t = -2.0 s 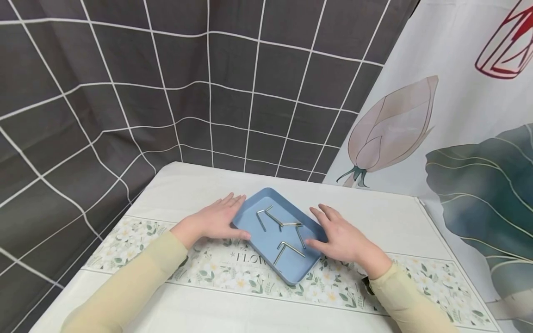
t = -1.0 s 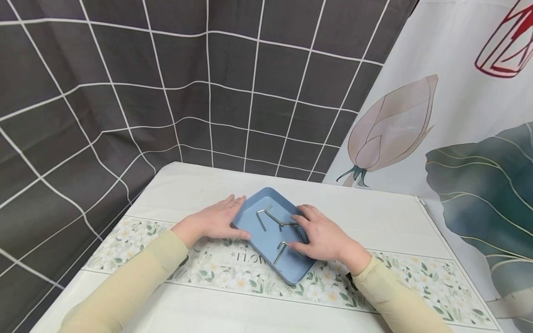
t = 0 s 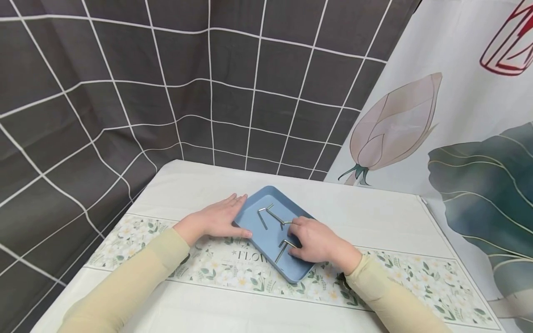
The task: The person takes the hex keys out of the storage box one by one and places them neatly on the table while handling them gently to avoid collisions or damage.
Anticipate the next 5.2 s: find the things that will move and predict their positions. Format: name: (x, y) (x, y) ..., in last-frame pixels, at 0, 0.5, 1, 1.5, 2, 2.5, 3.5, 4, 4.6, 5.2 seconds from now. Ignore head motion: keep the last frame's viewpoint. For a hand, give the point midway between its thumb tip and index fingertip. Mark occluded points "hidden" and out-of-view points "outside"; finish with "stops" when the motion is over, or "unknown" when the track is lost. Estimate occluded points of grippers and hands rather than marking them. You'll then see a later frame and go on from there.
silver L-shaped hex key: (289, 243) (289, 243) (291, 244) (291, 244) (290, 243) (292, 238) (305, 222) (315, 217) (329, 214) (341, 215)
right hand: (293, 245) (294, 247) (298, 248) (299, 247) (299, 248) (300, 245) (310, 231) (321, 223) (334, 221) (346, 222)

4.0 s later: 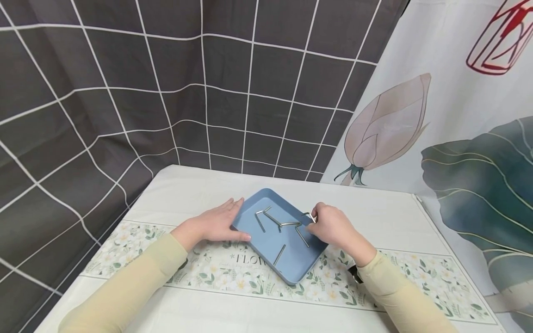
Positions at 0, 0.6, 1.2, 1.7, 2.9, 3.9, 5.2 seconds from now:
silver L-shaped hex key: (311, 217) (325, 214) (337, 215) (343, 214) (342, 215) stops
right hand: (318, 224) (331, 221) (343, 222) (350, 222) (351, 226) stops

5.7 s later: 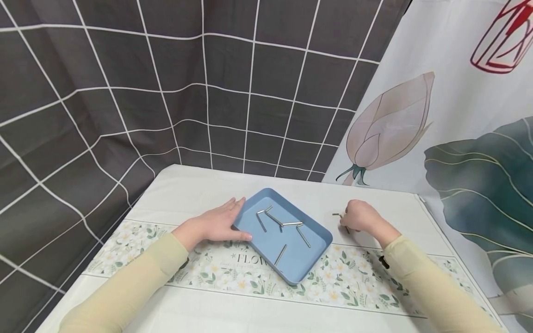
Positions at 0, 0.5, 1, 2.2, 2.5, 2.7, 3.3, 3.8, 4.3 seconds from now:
right hand: (351, 225) (343, 212) (332, 213) (311, 226) (309, 229) (309, 232) (309, 237) (309, 241) (309, 243)

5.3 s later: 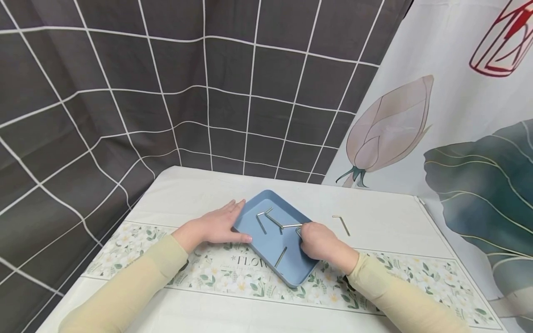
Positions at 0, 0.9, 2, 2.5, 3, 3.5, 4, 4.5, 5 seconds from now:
silver L-shaped hex key: (299, 233) (299, 233) (309, 222) (317, 215) (329, 212) (340, 210) (348, 210) (355, 213) (357, 215)
right hand: (310, 243) (310, 246) (319, 234) (329, 228) (340, 225) (352, 223) (358, 224) (365, 226) (368, 228)

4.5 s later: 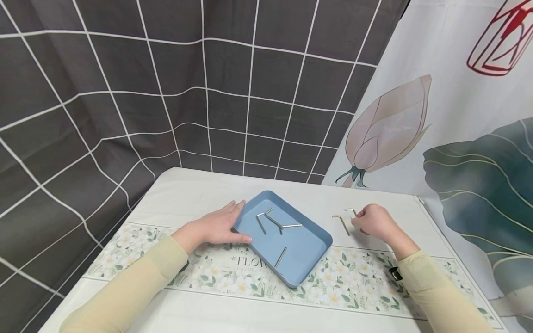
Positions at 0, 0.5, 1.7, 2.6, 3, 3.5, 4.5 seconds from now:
right hand: (364, 226) (367, 228) (365, 229) (364, 232) (362, 232) (362, 232) (357, 216)

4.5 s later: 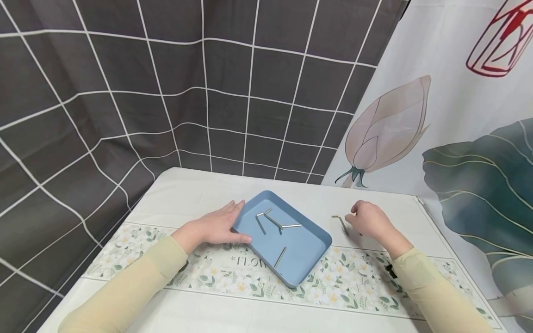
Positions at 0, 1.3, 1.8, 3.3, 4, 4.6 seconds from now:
right hand: (357, 216) (327, 212) (317, 215) (294, 223) (293, 228) (292, 228)

